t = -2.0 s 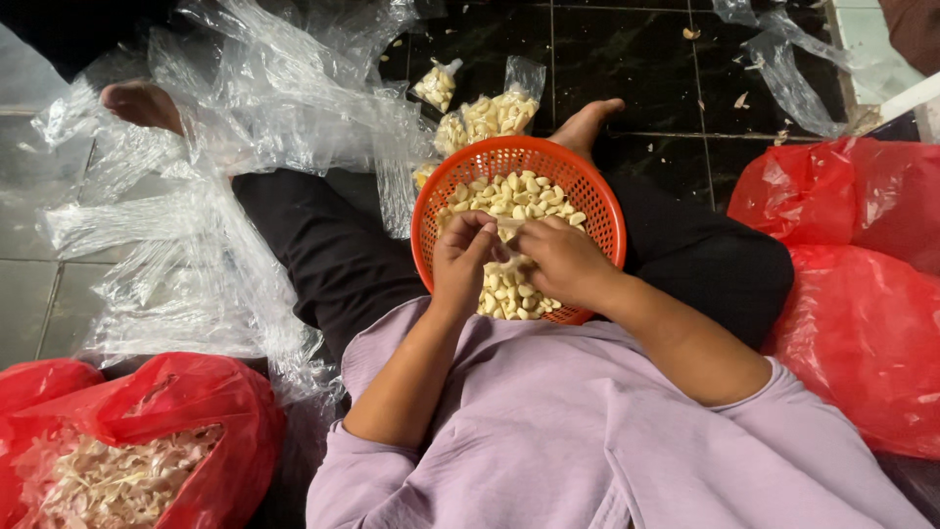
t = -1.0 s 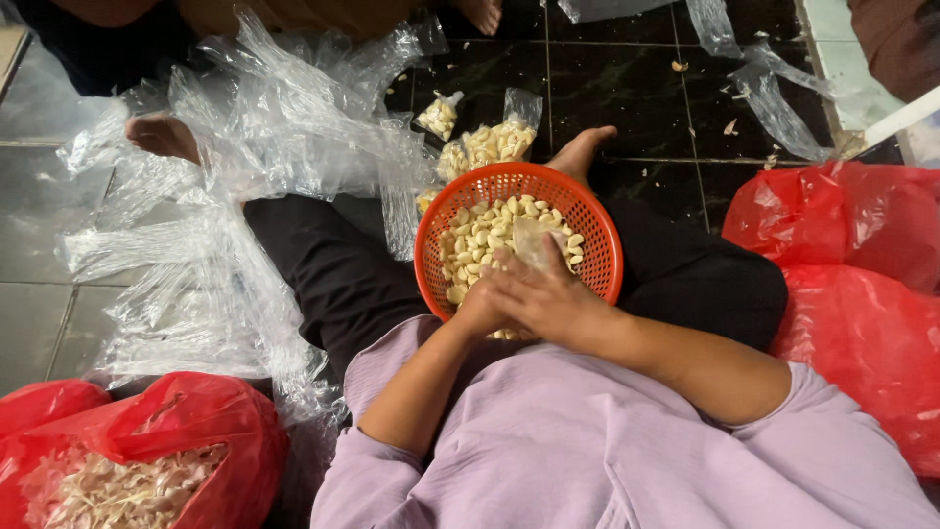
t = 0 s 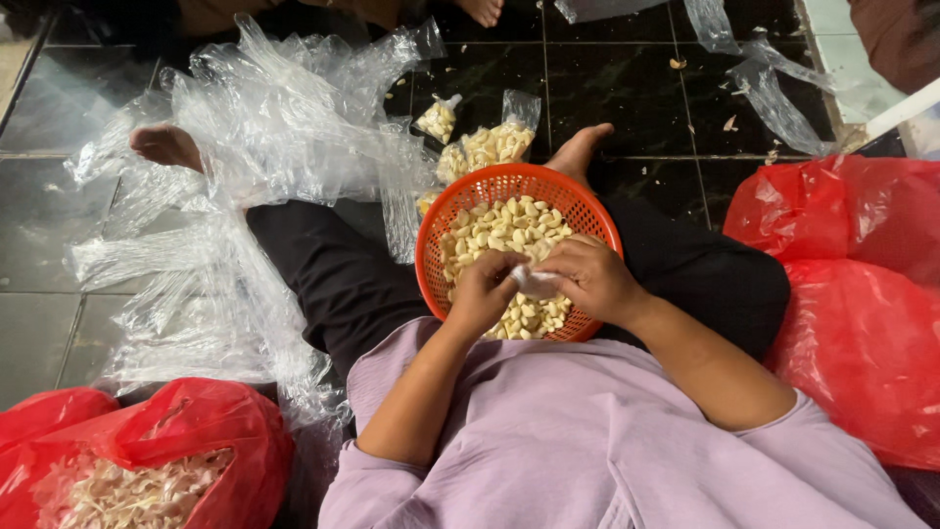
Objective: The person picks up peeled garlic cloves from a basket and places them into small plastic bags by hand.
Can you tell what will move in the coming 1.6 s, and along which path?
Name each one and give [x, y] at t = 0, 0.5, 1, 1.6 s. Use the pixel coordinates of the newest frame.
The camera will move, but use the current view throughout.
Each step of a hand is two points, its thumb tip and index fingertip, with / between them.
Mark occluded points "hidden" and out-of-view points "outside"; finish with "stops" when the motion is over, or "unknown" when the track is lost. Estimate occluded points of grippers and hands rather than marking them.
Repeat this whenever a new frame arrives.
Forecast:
small clear plastic bag: [536, 287] [534, 262] [534, 285] [523, 287]
left hand: [521, 273]/[526, 260] [526, 276]/[531, 273] [534, 289]/[536, 290] [530, 279]/[505, 262]

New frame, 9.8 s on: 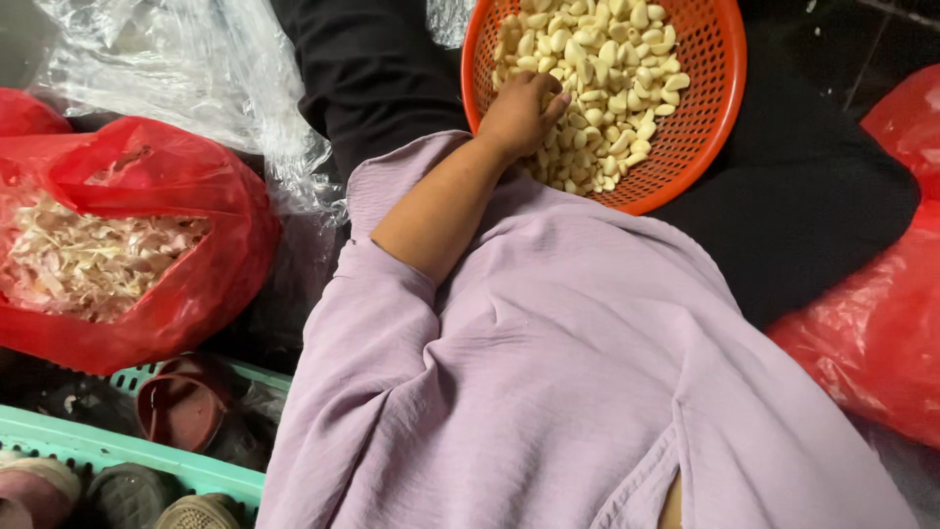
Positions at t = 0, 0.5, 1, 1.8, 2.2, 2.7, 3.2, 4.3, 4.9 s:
small clear plastic bag: hidden hidden outside [536, 75] [555, 99] [586, 58] [580, 105] [551, 55] [577, 75]
left hand: [568, 98]/[559, 93] [525, 10]/outside [449, 30]/[456, 21] [596, 162]/[589, 116] [588, 142]/[590, 142] [573, 126]/[579, 115] [578, 125]/[579, 120] [531, 55]/[519, 60] [581, 97]/[571, 105]

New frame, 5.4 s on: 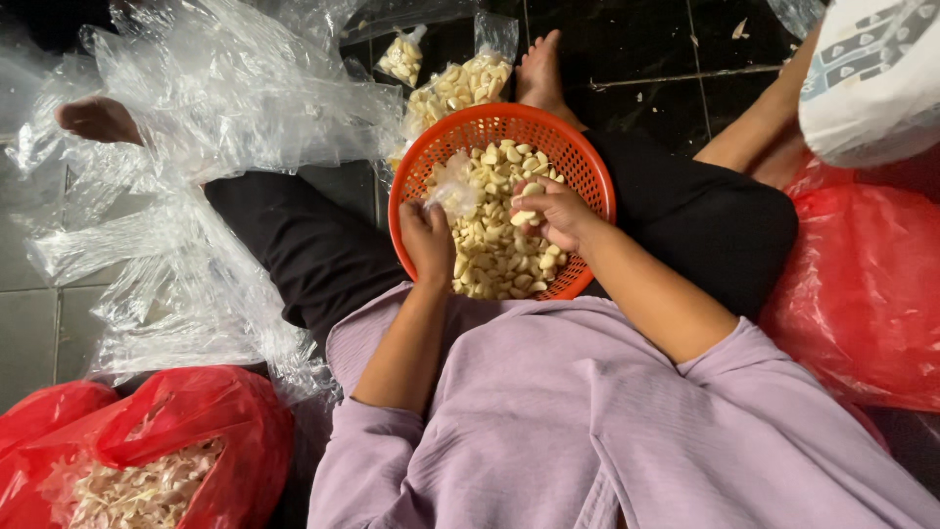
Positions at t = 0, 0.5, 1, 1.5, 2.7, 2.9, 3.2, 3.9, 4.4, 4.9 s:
small clear plastic bag: [452, 188] [473, 196] [472, 195] [476, 191] [485, 199] [487, 198] [485, 196] [492, 191] [496, 196] [499, 204]
handful of peeled garlic cloves: [527, 206] [501, 220] [497, 222] [500, 211] hidden hidden hidden hidden hidden hidden
left hand: [438, 205]/[429, 203] [488, 215]/[488, 212] [480, 215]/[477, 219] [494, 210]/[484, 201] [463, 214]/[452, 205] [462, 216]/[442, 200] [456, 210]/[443, 200] [483, 210]/[484, 211] [485, 209]/[488, 206] [462, 211]/[463, 207]
right hand: [513, 203]/[514, 191] [505, 219]/[484, 205] [505, 231]/[484, 205] [503, 215]/[490, 199] [512, 211]/[525, 189] [514, 265]/[520, 223] [513, 280]/[509, 258] [508, 229]/[486, 206] [503, 235]/[502, 210] [509, 241]/[524, 212]

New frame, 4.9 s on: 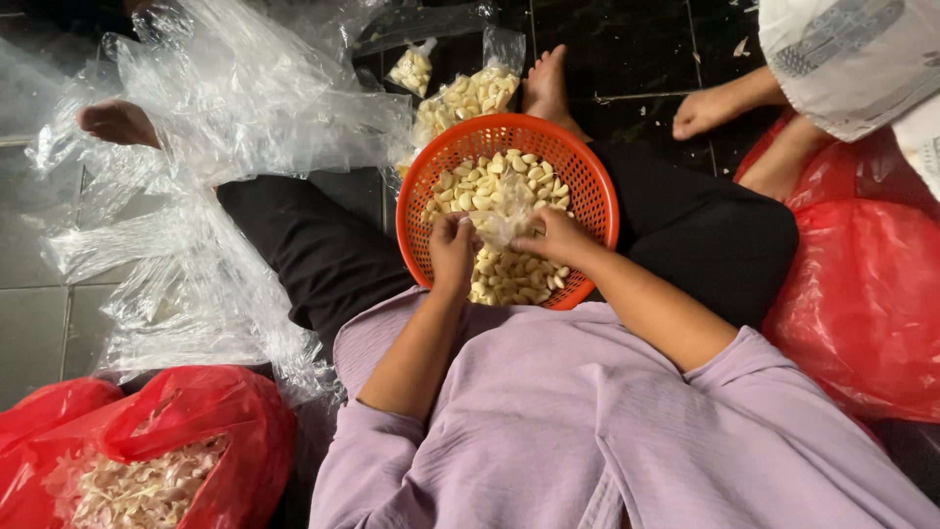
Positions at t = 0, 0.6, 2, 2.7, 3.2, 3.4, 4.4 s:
right hand: [513, 249]/[529, 221] [528, 279]/[529, 267] [530, 287]/[528, 262] [512, 231]/[504, 210] [500, 231]/[498, 222] [505, 213]/[504, 202] [549, 261]/[548, 253]

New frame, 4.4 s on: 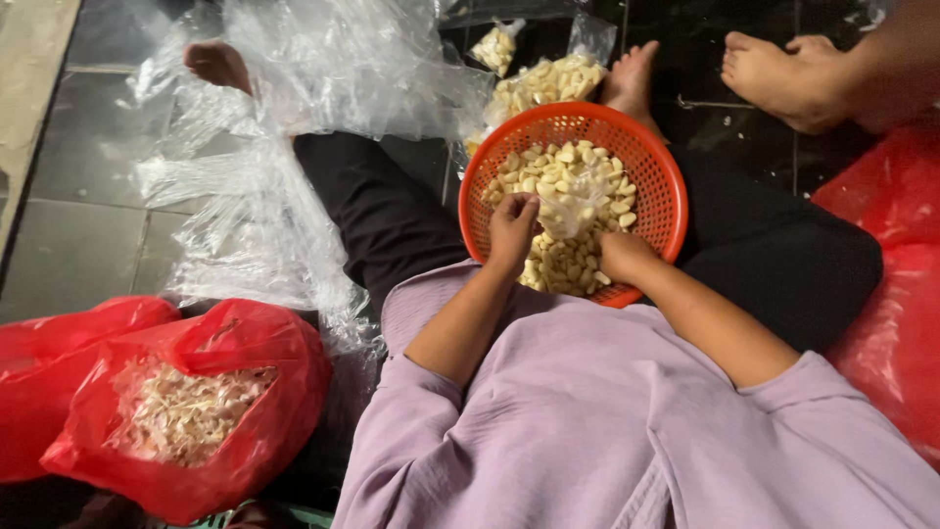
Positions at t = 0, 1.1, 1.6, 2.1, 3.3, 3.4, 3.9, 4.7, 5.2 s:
small clear plastic bag: [570, 209] [563, 190] [563, 202] [568, 238] [575, 243] [572, 238] [571, 207] [565, 237] [570, 253]
left hand: [534, 199]/[535, 200] [538, 208]/[515, 162] [578, 243]/[570, 227] [565, 248]/[560, 238] [561, 223]/[568, 210] [556, 217]/[561, 212] [565, 220]/[569, 221] [572, 225]/[571, 226] [574, 222]/[586, 222]
right hand: [602, 259]/[601, 252] [588, 152]/[585, 157] [590, 158]/[577, 157] [579, 230]/[575, 215] [575, 227]/[576, 218] [575, 222]/[578, 197] [570, 235]/[573, 224] [578, 230]/[576, 225] [583, 212]/[581, 209]

